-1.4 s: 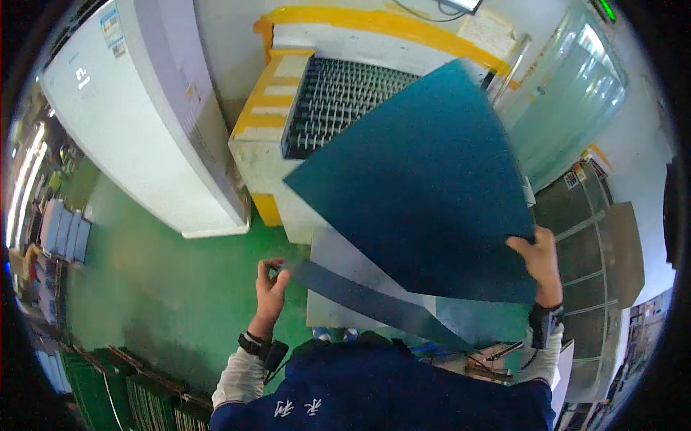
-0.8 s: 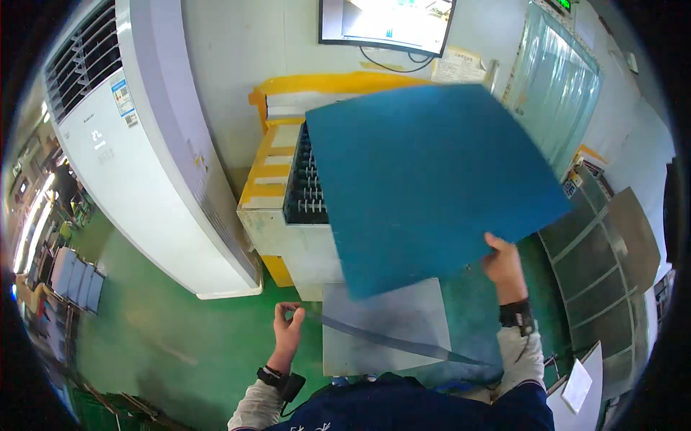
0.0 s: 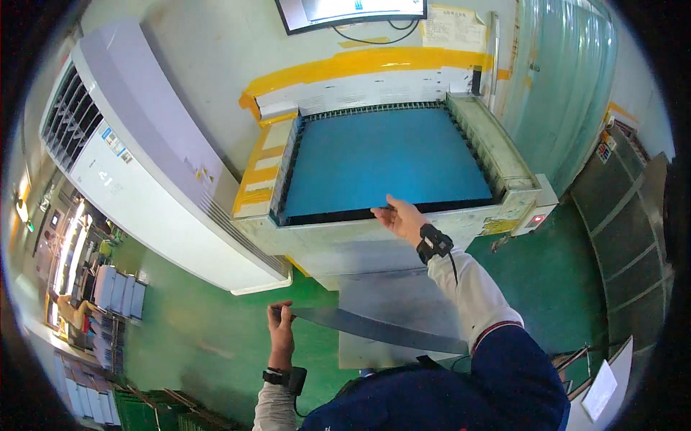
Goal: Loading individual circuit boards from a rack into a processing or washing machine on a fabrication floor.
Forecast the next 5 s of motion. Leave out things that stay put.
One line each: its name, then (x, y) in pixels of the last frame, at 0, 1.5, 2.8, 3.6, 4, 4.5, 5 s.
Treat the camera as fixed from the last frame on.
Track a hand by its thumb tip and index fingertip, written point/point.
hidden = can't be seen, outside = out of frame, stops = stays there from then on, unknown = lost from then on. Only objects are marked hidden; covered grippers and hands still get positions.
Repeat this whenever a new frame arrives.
blue circuit board: (383, 159) (374, 117) stops
blue circuit board: (378, 330) (403, 298) (444, 234) (390, 231) (414, 215) (448, 198) (450, 186)
left hand: (285, 308)/(285, 306) (292, 287)/(293, 288) (309, 335)/(314, 342) (352, 347)/(362, 335) (355, 297)/(364, 300) (348, 279)/(356, 279) (339, 264)/(348, 266)
right hand: (389, 196)/(384, 205) (390, 216)/(390, 210) (523, 291)/(521, 283) (422, 300)/(421, 302) (432, 300)/(425, 304) (528, 250)/(524, 254) (529, 234)/(520, 240)

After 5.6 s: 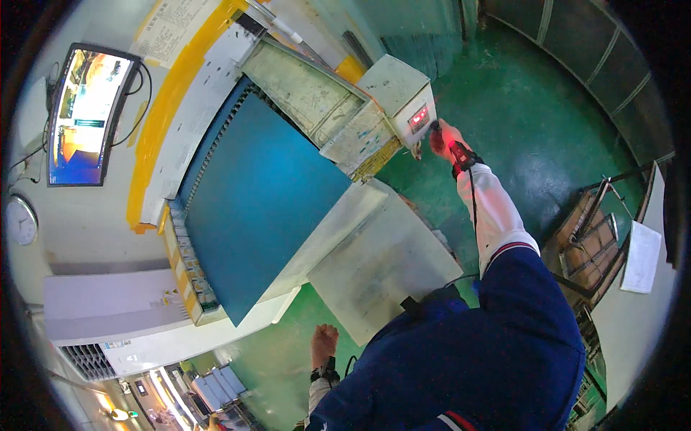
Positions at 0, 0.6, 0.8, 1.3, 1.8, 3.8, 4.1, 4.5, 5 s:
left hand: (317, 327)/(324, 327) (336, 333)/(343, 333) (338, 334)/(346, 334) (338, 334)/(345, 333) (337, 334)/(343, 333) stops

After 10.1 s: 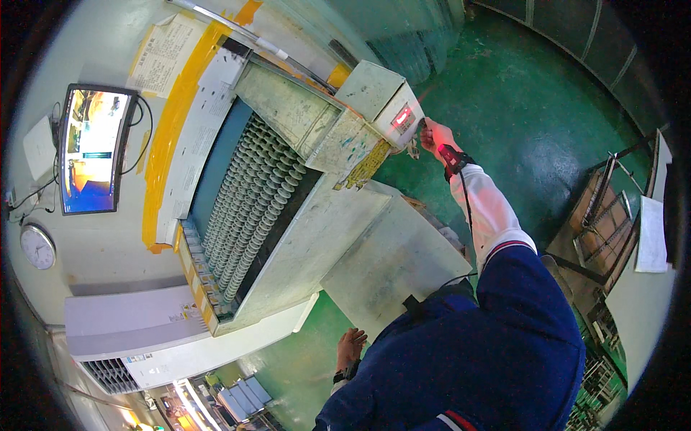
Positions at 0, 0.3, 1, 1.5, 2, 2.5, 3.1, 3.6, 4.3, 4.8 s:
left hand: (349, 330)/(357, 330) (350, 330)/(358, 330) (352, 329)/(359, 329) (382, 299)/(390, 301) (421, 267)/(429, 266) (437, 317)/(441, 311) (416, 346)/(419, 340) (398, 377)/(402, 372) (373, 418)/(377, 414) outside
right hand: (426, 118)/(427, 126) (425, 118)/(426, 128) (429, 133)/(434, 144) (446, 186)/(453, 182) (429, 138)/(434, 140) (403, 230)/(408, 227) (349, 276)/(350, 273) (338, 322)/(336, 320) (319, 364)/(319, 362) (308, 409)/(310, 405)

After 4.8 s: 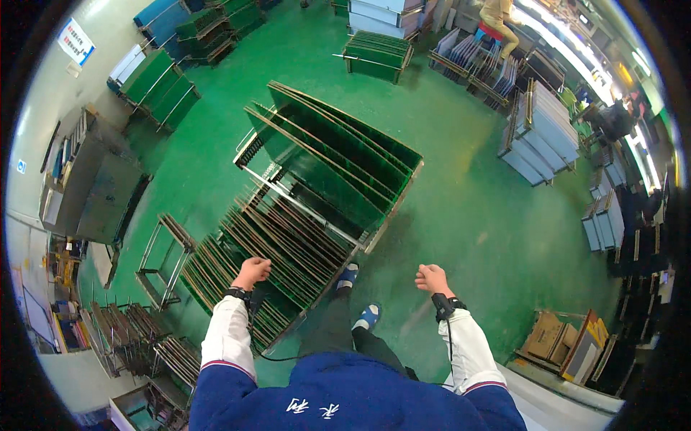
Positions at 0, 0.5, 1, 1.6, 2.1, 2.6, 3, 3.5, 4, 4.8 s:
metal slotted rack with green boards: (326, 175) (321, 175) (330, 172) (336, 178) (356, 225) (340, 367) (314, 418) (275, 430) outside outside
green circuit board: (313, 172) (313, 172) (311, 184) (311, 200) (342, 219) (325, 366) (300, 410) (262, 416) outside outside
green circuit board: (322, 154) (322, 154) (317, 167) (321, 182) (362, 207) (340, 369) (308, 418) (268, 422) outside outside
left hand: (268, 261)/(269, 264) (248, 159)/(243, 162) (250, 147)/(248, 148) (250, 159)/(249, 161) (309, 159)/(307, 163) (348, 258)/(342, 258) (379, 322)/(380, 324) (381, 362)/(388, 373) (366, 414)/(377, 423) outside
right hand: (421, 266)/(421, 270) (408, 217)/(410, 224) (406, 220)/(408, 222) (404, 224)/(408, 226) (406, 302)/(406, 310) outside outside (191, 430)/(191, 427) outside outside

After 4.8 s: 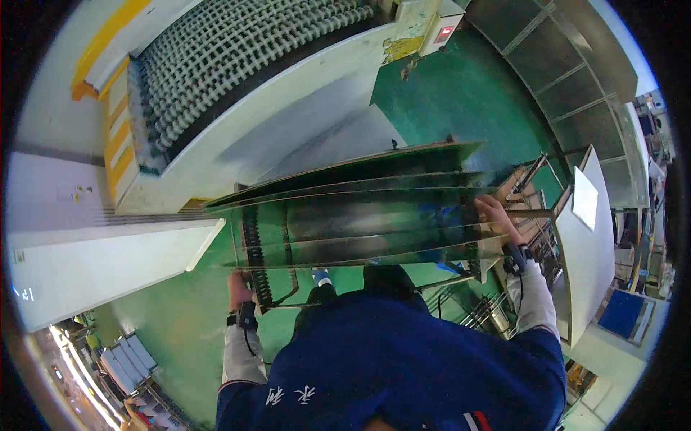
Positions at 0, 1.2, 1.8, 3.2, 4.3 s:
metal slotted rack with green boards: (365, 228) (350, 196) (343, 188) stops
green circuit board: (362, 250) (383, 178) (360, 189) (222, 31) (208, 17)
green circuit board: (360, 231) (360, 174) stops
left hand: (257, 280)/(248, 273) (260, 275)/(264, 274) (300, 317)/(302, 315) (350, 353)/(354, 348) (357, 344)/(355, 345)
right hand: (477, 201)/(474, 201) (479, 106)/(477, 106) (381, 200)/(376, 190) (260, 31)/(258, 40) (242, 33)/(244, 21)

